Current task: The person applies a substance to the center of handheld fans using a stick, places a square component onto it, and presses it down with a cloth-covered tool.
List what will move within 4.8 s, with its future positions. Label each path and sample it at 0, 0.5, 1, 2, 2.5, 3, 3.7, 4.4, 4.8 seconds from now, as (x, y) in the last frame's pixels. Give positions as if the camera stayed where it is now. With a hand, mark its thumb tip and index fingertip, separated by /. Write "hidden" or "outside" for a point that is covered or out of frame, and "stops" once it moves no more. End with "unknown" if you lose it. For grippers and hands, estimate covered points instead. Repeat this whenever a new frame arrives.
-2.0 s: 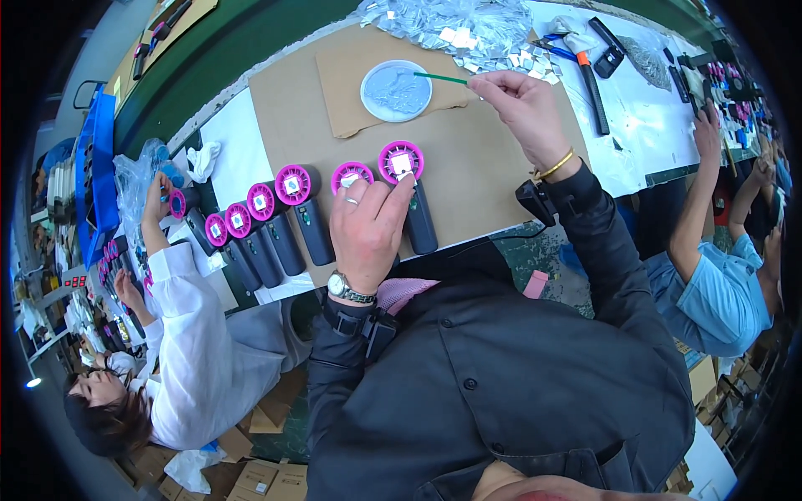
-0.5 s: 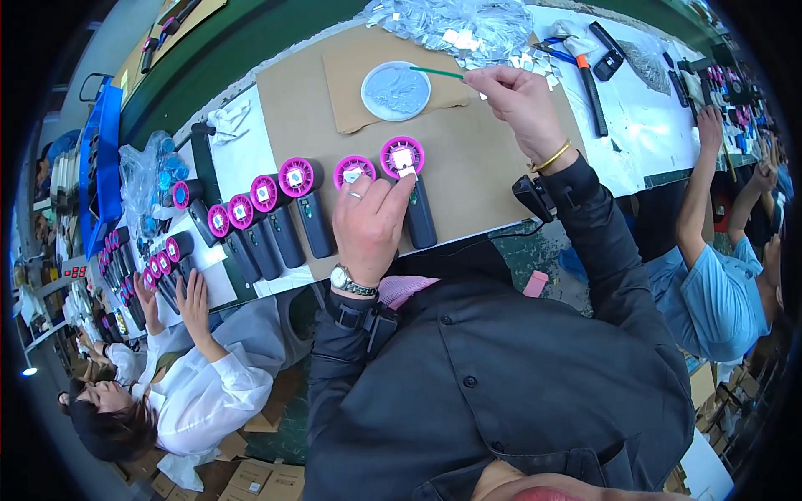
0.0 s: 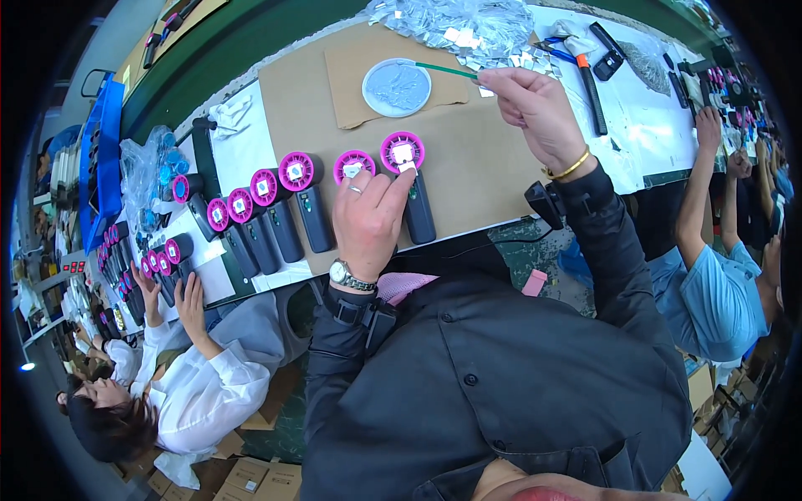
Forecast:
green applicator stick: (450, 70) (454, 151) (427, 165) (432, 163) (435, 174) (443, 177) (440, 80) (431, 82) (427, 77)
left hand: (400, 193)/(408, 172) (401, 192)/(406, 177) (402, 190)/(403, 176) (400, 191)/(402, 176) (398, 182)/(394, 174) (398, 181)/(392, 173) (361, 187)/(351, 171) (361, 193)/(356, 181) (363, 192)/(359, 180)
right hand: (485, 78)/(475, 79) (487, 163)/(486, 145) (476, 190)/(454, 176) (480, 186)/(464, 172) (485, 191)/(471, 178) (488, 191)/(478, 182) (457, 80)/(463, 77) (447, 82)/(453, 81) (457, 77)/(452, 81)

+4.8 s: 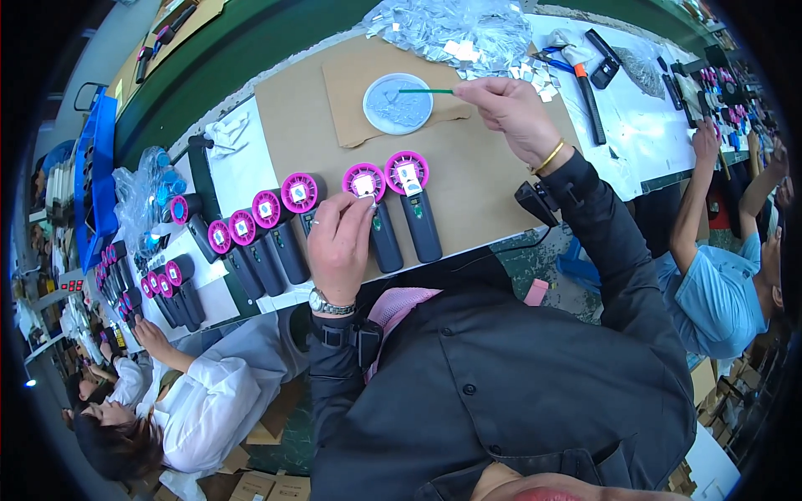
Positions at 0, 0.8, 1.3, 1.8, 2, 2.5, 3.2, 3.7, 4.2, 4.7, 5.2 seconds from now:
green applicator stick: (430, 91) (450, 88) (425, 159) (390, 194) (389, 197) (396, 197) (401, 210) (430, 123) (419, 115) stops
left hand: (368, 211)/(364, 199) (370, 214)/(370, 200) (369, 214)/(368, 202) (369, 215)/(367, 204) (369, 215)/(366, 206) (367, 217)/(364, 206) (363, 210)/(356, 206) (366, 217)/(352, 213) (374, 215)/(355, 201) (403, 208)/(377, 171) (414, 202)/(386, 151)
right hand: (459, 91)/(454, 95) (487, 90)/(475, 90) (458, 161)/(454, 142) (438, 216)/(413, 204) (437, 220)/(410, 211) (446, 218)/(423, 205) (452, 227)/(433, 221) (464, 144)/(459, 130) (525, 81)/(525, 76) (488, 107)/(501, 105) (492, 118)/(485, 122)

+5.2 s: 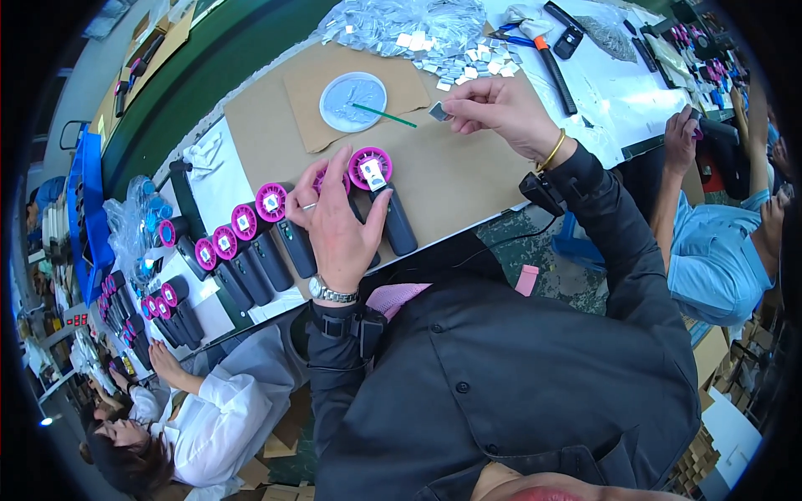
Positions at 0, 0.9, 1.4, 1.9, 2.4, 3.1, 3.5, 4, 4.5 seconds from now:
small square metal plate: (440, 111) (367, 171) stops
small square metal plate: hidden hidden hidden hidden hidden hidden hidden (428, 98) (327, 183)
left hand: (385, 197)/(348, 150) (385, 188)/(346, 142) (385, 189)/(347, 143) (387, 191)/(352, 146) (387, 186)/(357, 152) (383, 202)/(344, 166) (330, 211)/(299, 188) (350, 211)/(311, 177) (352, 203)/(309, 166)
right hand: (450, 103)/(445, 108) (378, 158)/(374, 153) (378, 162)/(375, 157) (377, 164)/(380, 157) (374, 162)/(383, 151) (431, 79)/(432, 78) (465, 75)/(473, 73) (438, 87)/(439, 82) (332, 169)/(333, 163)

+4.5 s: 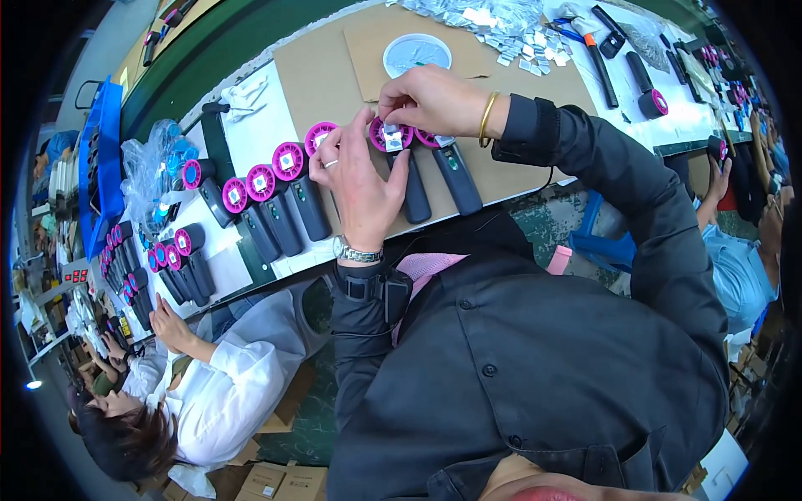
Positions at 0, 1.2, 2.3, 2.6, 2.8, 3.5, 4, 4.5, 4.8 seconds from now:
pink and black handheld fan: (450, 158) (450, 158) (450, 158) (450, 158) (450, 158) (459, 172) stops
pink and black handheld fan: (405, 168) (403, 166) (390, 133) stops
cloth-covered hammer with orange and black handle: (593, 49) (593, 49) (587, 47) (595, 46) (613, 52) (527, 139) (520, 135) stops
left hand: (404, 157)/(370, 111) (402, 151)/(374, 115) (391, 160)/(355, 116) (432, 159)/(408, 103) (434, 156)/(411, 100) (451, 159)/(422, 97) stops
right hand: (390, 120)/(390, 115) (388, 132)/(398, 107) (583, 59)/(599, 52) (592, 58)/(603, 56) (612, 74)/(611, 64) (563, 159)/(537, 133) (564, 150)/(529, 130) stops

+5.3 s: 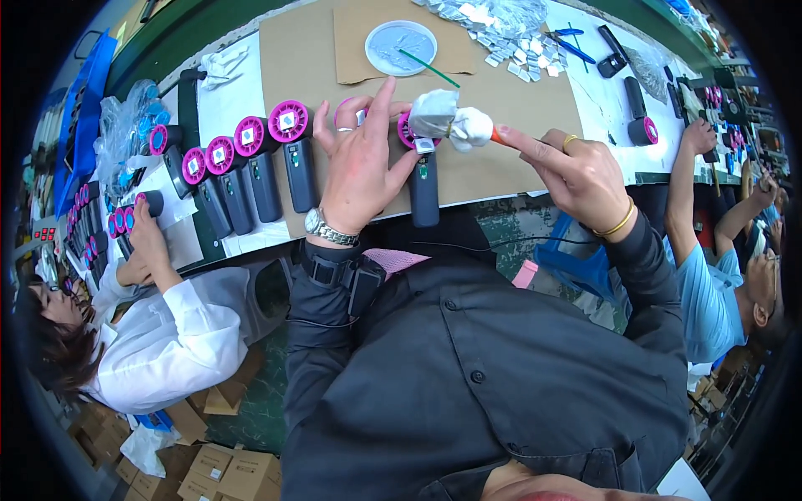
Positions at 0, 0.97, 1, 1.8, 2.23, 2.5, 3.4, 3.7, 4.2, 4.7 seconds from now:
pink and black handheld fan: (422, 165) (421, 163) (421, 163) (421, 163) (421, 163) (421, 163) (521, 161) (531, 133) (538, 127) (534, 122)
pink and black handheld fan: (362, 118) (361, 153) (360, 153) (362, 151) (367, 153) (420, 161) stops
small square metal plate: (415, 120) (415, 120) (415, 120) (415, 120) (415, 120) (415, 120) (560, 177) (549, 160) (556, 156) (542, 148)
small square metal plate: hidden (366, 116) (366, 116) (364, 119) (363, 120) (380, 129) stops
cloth-covered hammer with orange and black handle: (493, 133) (423, 100) (426, 99) (423, 98) (459, 96) (490, 107) (662, 191) (652, 209) (641, 202) (616, 203)
left hand: (412, 150)/(396, 76) (368, 137)/(322, 85) (369, 137)/(323, 84) (371, 138)/(330, 85) (368, 140)/(331, 89) (375, 141)/(336, 85) (504, 160)/(545, 113) (526, 123)/(564, 114) (560, 175)/(542, 100) (548, 174)/(523, 102)
right hand: (543, 156)/(510, 127) (480, 124)/(438, 97) (483, 123)/(441, 94) (493, 121)/(446, 94) (515, 128)/(481, 88) (529, 142)/(507, 101) (635, 214)/(659, 188) (633, 232)/(654, 209) (623, 227)/(639, 204) (612, 233)/(619, 201)

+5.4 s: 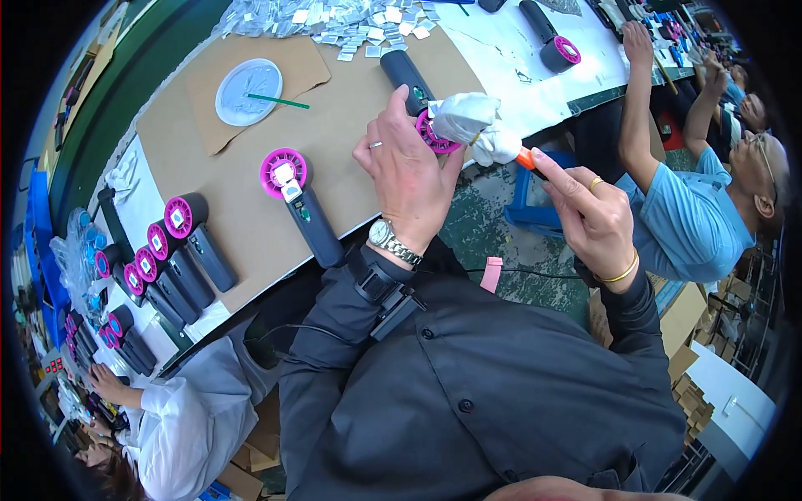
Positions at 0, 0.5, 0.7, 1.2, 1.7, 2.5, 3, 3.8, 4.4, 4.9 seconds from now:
pink and black handheld fan: (420, 101) (423, 100) (421, 102) (420, 99) (419, 100) (419, 100) (429, 98) (321, 189) (327, 196) (328, 197)
pink and black handheld fan: (301, 205) (301, 205) (301, 205) (301, 205) (301, 205) (301, 205) (293, 204) (273, 202) stops
small square metal plate: (437, 129) (441, 129) (440, 130) (439, 130) (438, 129) (438, 129) (457, 118) (326, 155) (310, 160) hidden
cloth-covered hammer with orange and black handle: (523, 155) (547, 156) (545, 162) (521, 158) (554, 64) (468, 10) stops
left hand: (457, 152)/(404, 89) (460, 150)/(405, 88) (457, 148)/(402, 88) (459, 152)/(405, 89) (440, 145)/(394, 85) (284, 217)/(228, 195) (322, 214)/(244, 182) (335, 221)/(287, 181) (306, 201)/(265, 148) (316, 181)/(285, 118)
right hand: (555, 190)/(536, 152) (566, 190)/(554, 151) (564, 192)/(546, 154) (569, 193)/(557, 155) (559, 103)/(572, 60) (449, 94)/(491, 25) (436, 144)/(472, 62) (363, 162)/(324, 121) (333, 176)/(329, 159) (331, 161)/(318, 147)

